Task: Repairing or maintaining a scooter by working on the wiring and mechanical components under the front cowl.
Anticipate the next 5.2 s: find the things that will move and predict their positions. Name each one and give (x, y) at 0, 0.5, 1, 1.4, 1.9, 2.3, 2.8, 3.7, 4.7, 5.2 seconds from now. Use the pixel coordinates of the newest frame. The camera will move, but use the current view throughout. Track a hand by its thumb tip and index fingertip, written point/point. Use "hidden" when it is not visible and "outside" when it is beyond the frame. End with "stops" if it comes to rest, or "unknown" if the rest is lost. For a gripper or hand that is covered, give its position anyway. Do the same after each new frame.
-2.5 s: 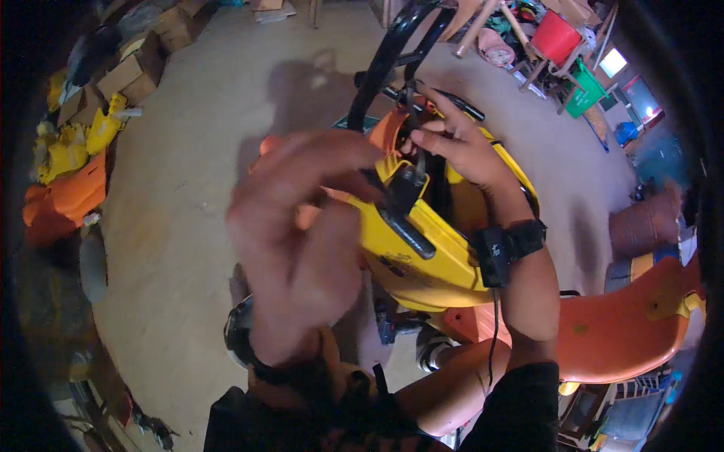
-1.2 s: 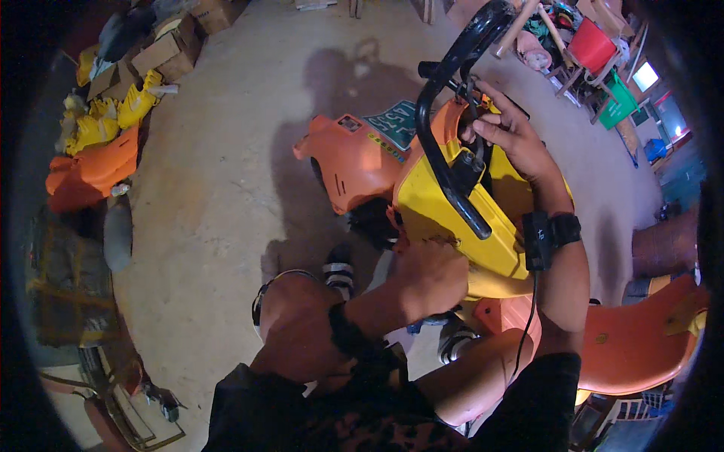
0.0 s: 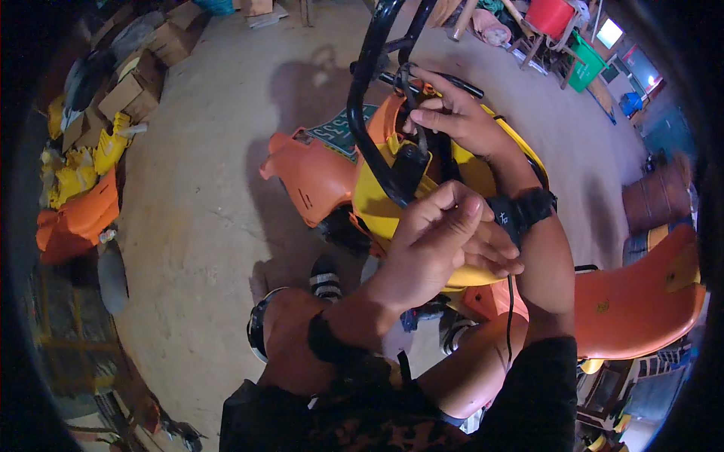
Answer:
metal ring wrench: (415, 119) (415, 114) (437, 87) (452, 92) (449, 94) (445, 93) (450, 106) (487, 156) (459, 140) (429, 125)
left hand: (470, 194)/(484, 211) (496, 245)/(457, 238) (398, 134)/(388, 130) (413, 154)/(420, 136) (406, 150)/(416, 120) (419, 137)/(408, 106) (428, 146)/(421, 122) (319, 78)/(333, 74) (303, 106)/(310, 102) (305, 107)/(311, 104)
right hand: (416, 114)/(410, 78) (415, 118)/(409, 77) (441, 84)/(437, 52) (452, 79)/(444, 56) (446, 84)/(443, 56) (448, 83)/(443, 55) (442, 96)/(436, 94) (514, 141)/(512, 144) (477, 121)/(481, 123) (418, 98)/(424, 84)

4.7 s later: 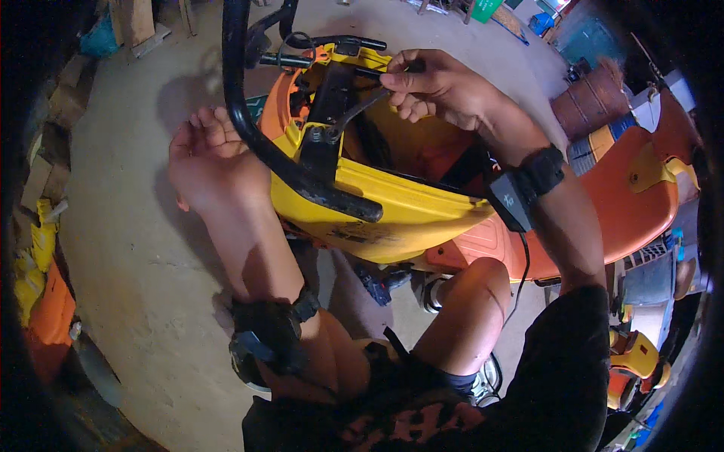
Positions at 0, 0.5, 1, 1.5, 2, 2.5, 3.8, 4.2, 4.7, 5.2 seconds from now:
metal ring wrench: (369, 103) (330, 96) (312, 125) (376, 112) (385, 122) (390, 131) (342, 112) (333, 97) (356, 95) (375, 132)
right hand: (385, 75)/(389, 76) (309, 71)/(314, 53) (281, 83)/(270, 50) (414, 73)/(400, 80) (422, 97)/(436, 109) (419, 116)/(433, 142) (318, 71)/(321, 63) (322, 61)/(335, 50) (366, 53)/(387, 69) (418, 121)/(427, 133)

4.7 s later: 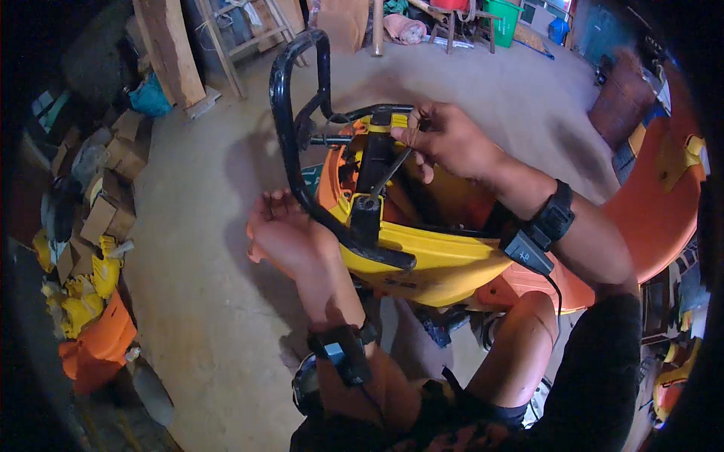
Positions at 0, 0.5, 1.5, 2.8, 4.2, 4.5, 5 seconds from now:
metal ring wrench: (394, 166) (413, 195) (388, 164) (403, 136) (404, 145) stops
left hand: (258, 200)/(265, 197) (259, 202)/(266, 197) (261, 195)/(269, 193) (363, 207)/(365, 184) (356, 200)/(358, 174) (352, 206)/(350, 182) (352, 201)/(347, 180)
right hand: (394, 130)/(415, 140) (445, 181)/(456, 189) (379, 127)/(382, 128) (405, 104)/(401, 100) (405, 114)/(401, 107) stops

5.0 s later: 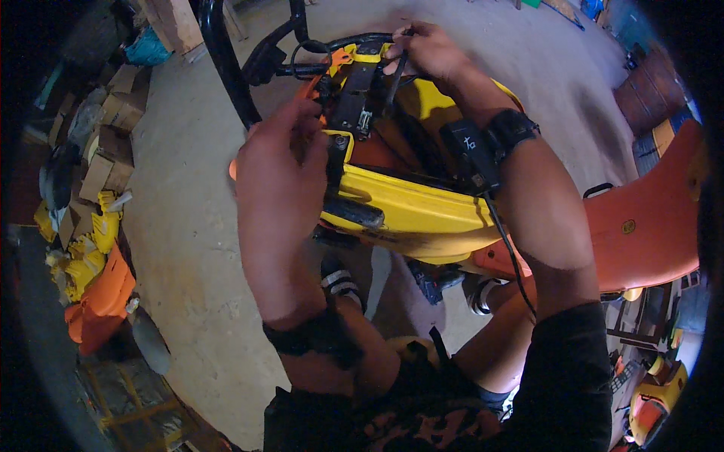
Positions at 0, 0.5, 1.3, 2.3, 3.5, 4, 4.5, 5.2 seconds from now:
left hand: (314, 138)/(311, 113) (317, 137)/(317, 114) (313, 137)/(314, 112) (313, 114)/(308, 101) (320, 136)/(313, 106) stops

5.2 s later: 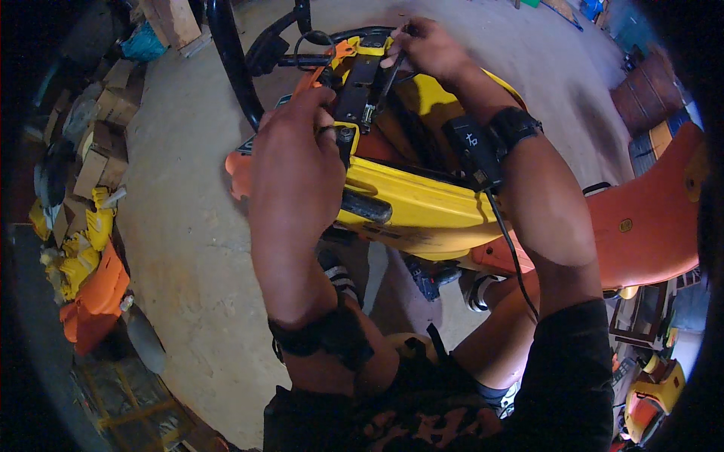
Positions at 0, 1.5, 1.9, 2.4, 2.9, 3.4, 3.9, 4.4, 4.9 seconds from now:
right hand: (396, 36)/(392, 38) (390, 40)/(387, 38) (393, 41)/(388, 38) (395, 43)/(390, 43) (391, 43)/(389, 42) (388, 52)/(385, 45) (390, 48)/(387, 45) stops

